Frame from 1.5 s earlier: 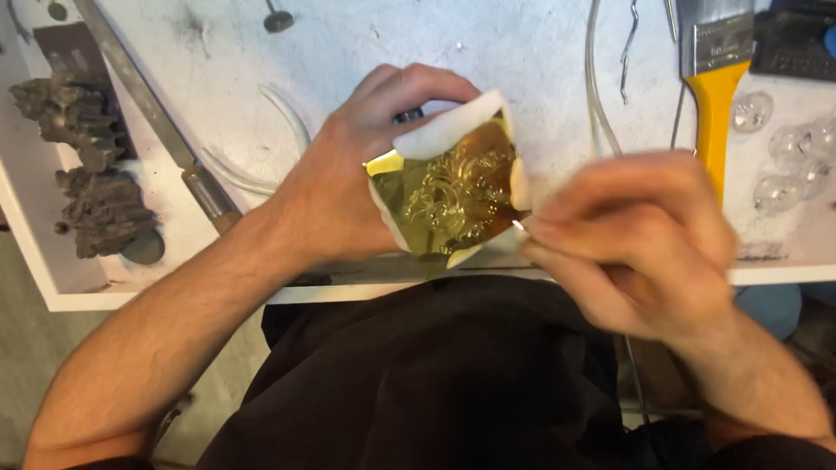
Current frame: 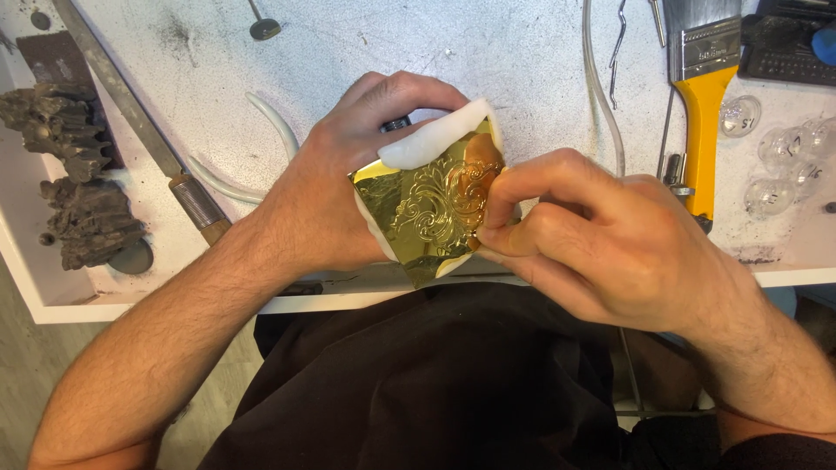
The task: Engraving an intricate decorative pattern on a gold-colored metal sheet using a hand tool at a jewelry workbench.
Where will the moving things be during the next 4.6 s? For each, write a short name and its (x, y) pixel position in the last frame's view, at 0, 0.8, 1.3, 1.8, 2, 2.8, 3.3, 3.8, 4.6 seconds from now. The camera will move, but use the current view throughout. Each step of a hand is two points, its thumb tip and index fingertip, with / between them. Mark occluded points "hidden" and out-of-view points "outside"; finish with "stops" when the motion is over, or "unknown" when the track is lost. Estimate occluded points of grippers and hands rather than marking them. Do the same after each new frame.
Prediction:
hand engraving tool with air hose: (549, 210) (546, 209) (545, 207) (545, 208) (545, 209) (545, 231) (541, 217) stops

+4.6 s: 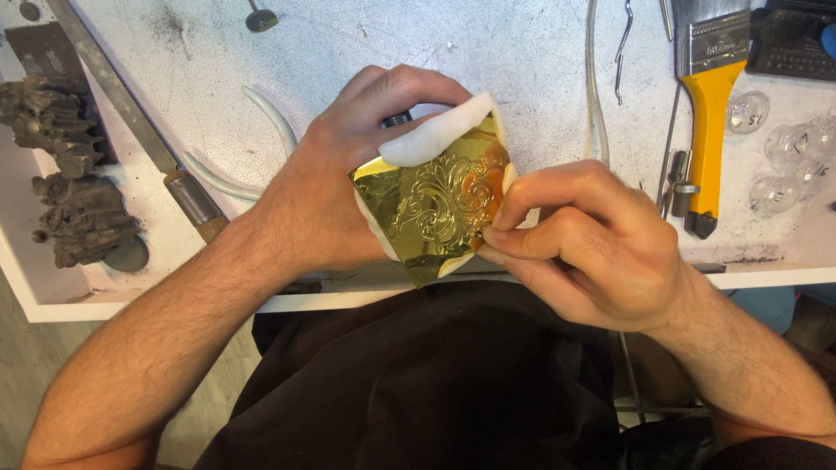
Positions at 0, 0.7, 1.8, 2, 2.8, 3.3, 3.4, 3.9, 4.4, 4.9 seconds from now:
right hand: (484, 245)/(505, 239) (499, 233)/(520, 240) (491, 235)/(517, 229) (489, 231)/(516, 231) (499, 227)/(518, 237) (490, 234)/(513, 241) (492, 235)/(510, 241) (493, 250)/(514, 244) stops

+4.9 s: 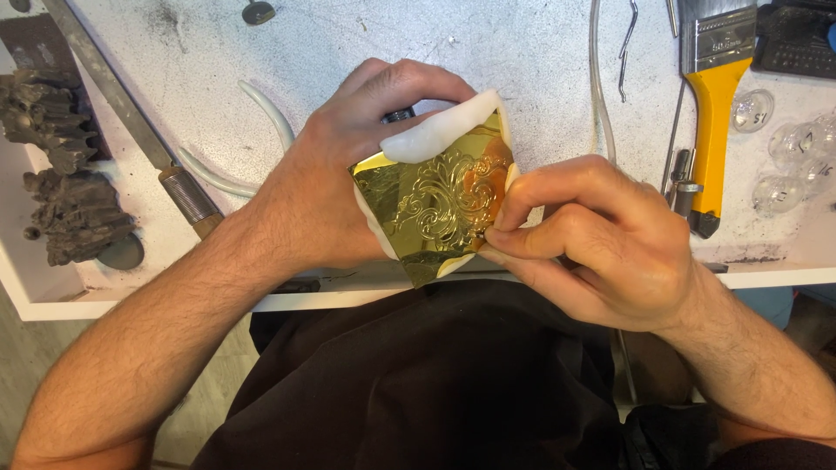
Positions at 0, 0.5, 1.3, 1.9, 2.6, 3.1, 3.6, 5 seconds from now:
engraved gold metal sheet on white mount: (434, 195) (434, 194) (431, 193) (431, 193) (430, 192) (432, 191) (436, 197) (424, 165)
hand engraving tool with air hose: (549, 217) (552, 210) (555, 209) (554, 209) (550, 209) (541, 221) (682, 152) (634, 130)
left hand: (491, 222)/(492, 149) (489, 225)/(487, 156) (491, 221)/(486, 152) (490, 226)/(484, 152) (493, 232)/(488, 149) (492, 224)/(488, 143) (473, 239)/(481, 124) (460, 221)/(461, 81)
right hand: (490, 246)/(510, 242) (489, 246)/(519, 244) (491, 243)/(521, 240) (491, 237)/(524, 242) (487, 239)/(522, 244) (481, 251)/(499, 241) (688, 165)/(691, 166) (616, 119)/(636, 133)

